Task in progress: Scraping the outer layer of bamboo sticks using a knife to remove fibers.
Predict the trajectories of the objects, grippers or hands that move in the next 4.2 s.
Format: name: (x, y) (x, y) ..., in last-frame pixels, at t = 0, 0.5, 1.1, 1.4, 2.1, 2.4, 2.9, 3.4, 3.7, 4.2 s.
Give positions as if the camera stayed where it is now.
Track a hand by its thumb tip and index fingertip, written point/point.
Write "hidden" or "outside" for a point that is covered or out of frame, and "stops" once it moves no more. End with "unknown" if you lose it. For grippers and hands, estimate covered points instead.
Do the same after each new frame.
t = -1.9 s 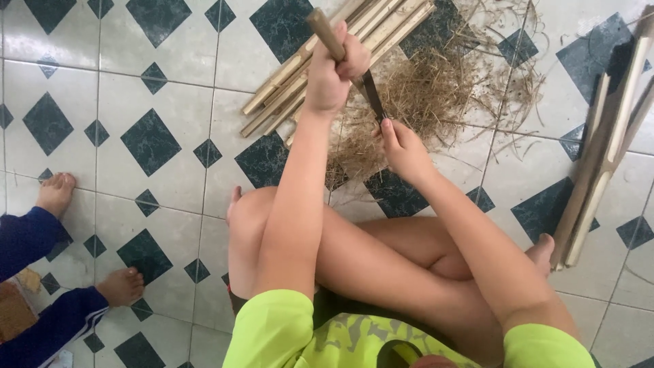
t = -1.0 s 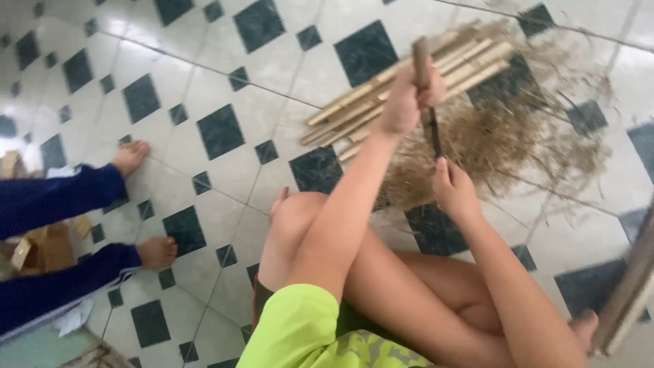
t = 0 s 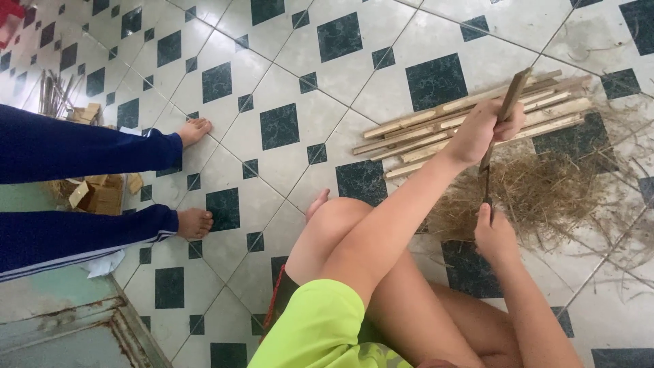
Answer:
knife with dark handle: (487, 190) (488, 190) (487, 188) (488, 187) (492, 188) (491, 187) (497, 186) (501, 184) (501, 181) (504, 179)
left hand: (521, 106)/(499, 131) (521, 107)/(498, 126) (522, 106)/(500, 127) (522, 102)/(501, 126) (517, 98)/(506, 125) (508, 94)/(502, 125) (512, 90)/(499, 122) (515, 93)/(501, 120) (514, 98)/(502, 120) (520, 89)/(504, 117)
right hand: (487, 205)/(485, 224) (485, 204)/(484, 222) (487, 204)/(484, 222) (488, 203)/(480, 220) (490, 205)/(485, 220) (490, 205)/(487, 226) (497, 202)/(494, 222) (500, 200)/(491, 227) (501, 197)/(488, 218) (503, 194)/(492, 210)

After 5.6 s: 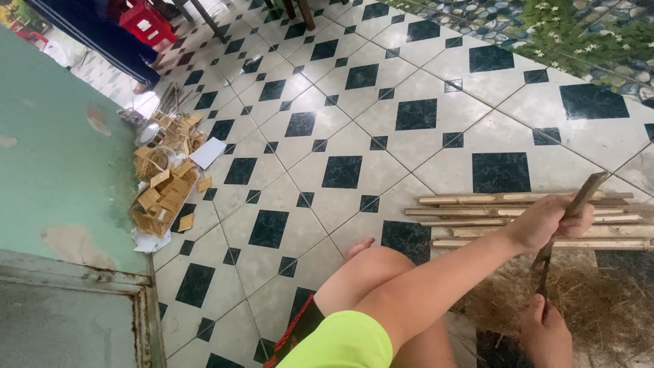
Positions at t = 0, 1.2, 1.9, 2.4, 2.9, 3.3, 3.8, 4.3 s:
bamboo stick: (563, 223) (564, 224) (564, 222) (559, 222) (553, 220) (565, 222) (567, 231) (550, 235)
left hand: (583, 198)/(565, 225) (580, 201)/(565, 228) (581, 203)/(564, 225) (578, 198)/(561, 223) (569, 201)/(558, 226) (574, 216)/(567, 231) (590, 208)/(554, 235) (576, 213)/(607, 204)
right hand: (540, 299)/(525, 324) (538, 302)/(531, 325) (536, 300)/(527, 319) (535, 300)/(525, 321) (529, 301)/(521, 322) (534, 294)/(535, 307) (551, 290)/(531, 296) (541, 296)/(525, 309)

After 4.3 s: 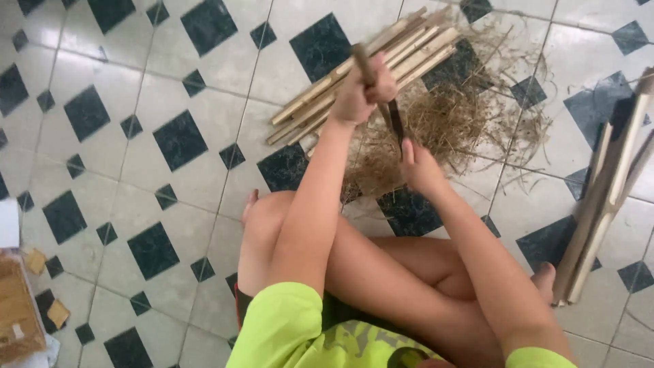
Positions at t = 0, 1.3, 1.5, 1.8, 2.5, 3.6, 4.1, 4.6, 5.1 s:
bamboo stick: (375, 90) (378, 64) (372, 58) (380, 58) (376, 62) (382, 61) (372, 56) (378, 66) (375, 70)
left hand: (380, 54)/(398, 26) (373, 48)/(386, 70) (351, 45)/(378, 69) (365, 48)/(390, 60) (375, 44)/(388, 38) (383, 47)/(399, 45) (380, 50)/(390, 59) (394, 63)/(388, 79) (391, 60)/(379, 87)
right hand: (405, 143)/(401, 161) (403, 141)/(403, 157) (404, 142)/(401, 159) (402, 139)/(398, 160) (404, 144)/(402, 167) (406, 137)/(397, 156) (400, 142)/(394, 156) (405, 137)/(392, 149) (399, 143)/(394, 148)

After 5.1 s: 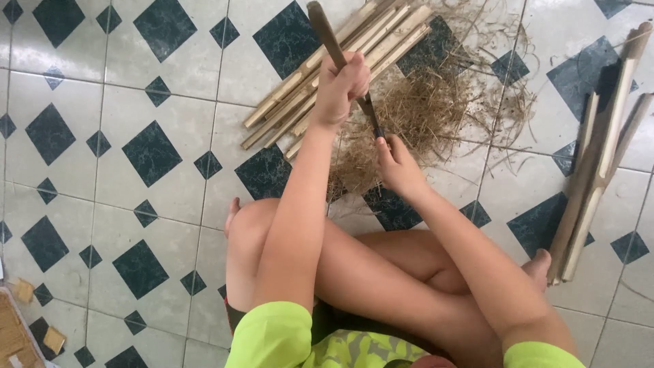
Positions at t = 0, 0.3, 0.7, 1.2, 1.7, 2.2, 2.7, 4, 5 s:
bamboo stick: (343, 70) (344, 75) (345, 61) (342, 60) (348, 64) (350, 66) (352, 65) (323, 68) (323, 70)
left hand: (359, 58)/(350, 87) (364, 68)/(348, 92) (358, 51)/(358, 78) (349, 48)/(354, 77) (356, 54)/(362, 77) (359, 55)/(364, 78) (359, 55)/(366, 77) (317, 52)/(336, 76) (319, 51)/(332, 82)
right hand: (379, 142)/(375, 146) (372, 147)/(373, 157) (379, 137)/(367, 145) (386, 132)/(377, 153) (385, 132)/(376, 152) (385, 133)/(377, 152) (386, 138)/(383, 157) (387, 146)/(393, 162) (384, 151)/(391, 166)

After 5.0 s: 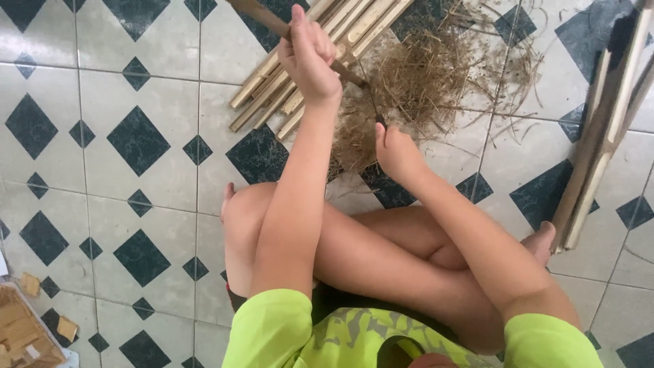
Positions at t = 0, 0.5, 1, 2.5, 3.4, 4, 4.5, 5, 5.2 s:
bamboo stick: (302, 42) (283, 43) (249, 50) (258, 52) (257, 56) (251, 40) (261, 30) (261, 30) (255, 37)
knife with dark handle: (375, 107) (375, 109) (381, 103) (375, 99) (407, 84) (389, 85) (377, 91) (370, 99) (361, 103)
left hand: (296, 20)/(315, 55) (270, 21)/(292, 53) (235, 30)/(264, 61) (227, 40)/(254, 51) (227, 43)/(252, 52) (234, 41)/(251, 28) (253, 21)/(247, 6) (257, 17)/outside (263, 29)/(258, 21)
right hand: (380, 128)/(388, 143) (381, 130)/(391, 142) (385, 122)/(387, 140) (379, 124)/(387, 118) (411, 107)/(414, 109) (399, 105)/(394, 122) (386, 113)/(391, 128) (382, 120)/(384, 134) (376, 125)/(376, 136)

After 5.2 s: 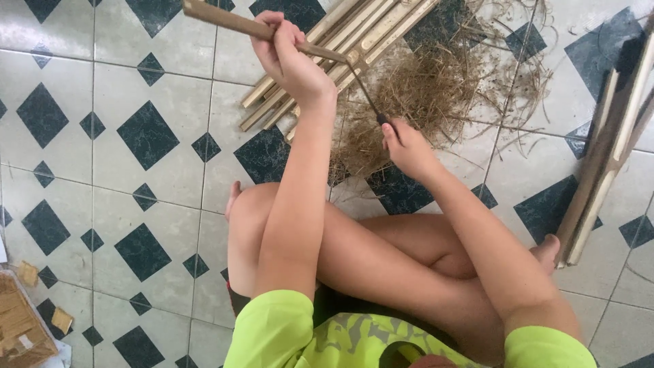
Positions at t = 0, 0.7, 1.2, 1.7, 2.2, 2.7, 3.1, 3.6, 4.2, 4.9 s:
bamboo stick: (276, 36) (274, 45) (274, 48) (268, 53) (263, 56) (273, 56) (277, 57) (268, 56) (261, 63) (251, 66)
knife with dark handle: (373, 106) (383, 86) (355, 84) (343, 78) (347, 76) (344, 79) (348, 80) (331, 73) (337, 86) (349, 81)
left hand: (284, 29)/(280, 21) (277, 33)/(281, 20) (282, 36)/(287, 26) (275, 41)/(276, 34) (271, 39)/(274, 32) (281, 39)/(284, 31) (289, 43)/(290, 32) (277, 41)/(282, 29) (272, 47)/(275, 41) (257, 51)/(258, 44)
right hand: (387, 128)/(386, 140) (376, 113)/(374, 116) (356, 98)/(360, 107) (345, 92)/(353, 107) (351, 91)/(361, 106) (344, 92)/(355, 97) (352, 97)/(361, 104) (339, 98)/(346, 109) (339, 100)/(350, 104) (346, 93)/(358, 105)

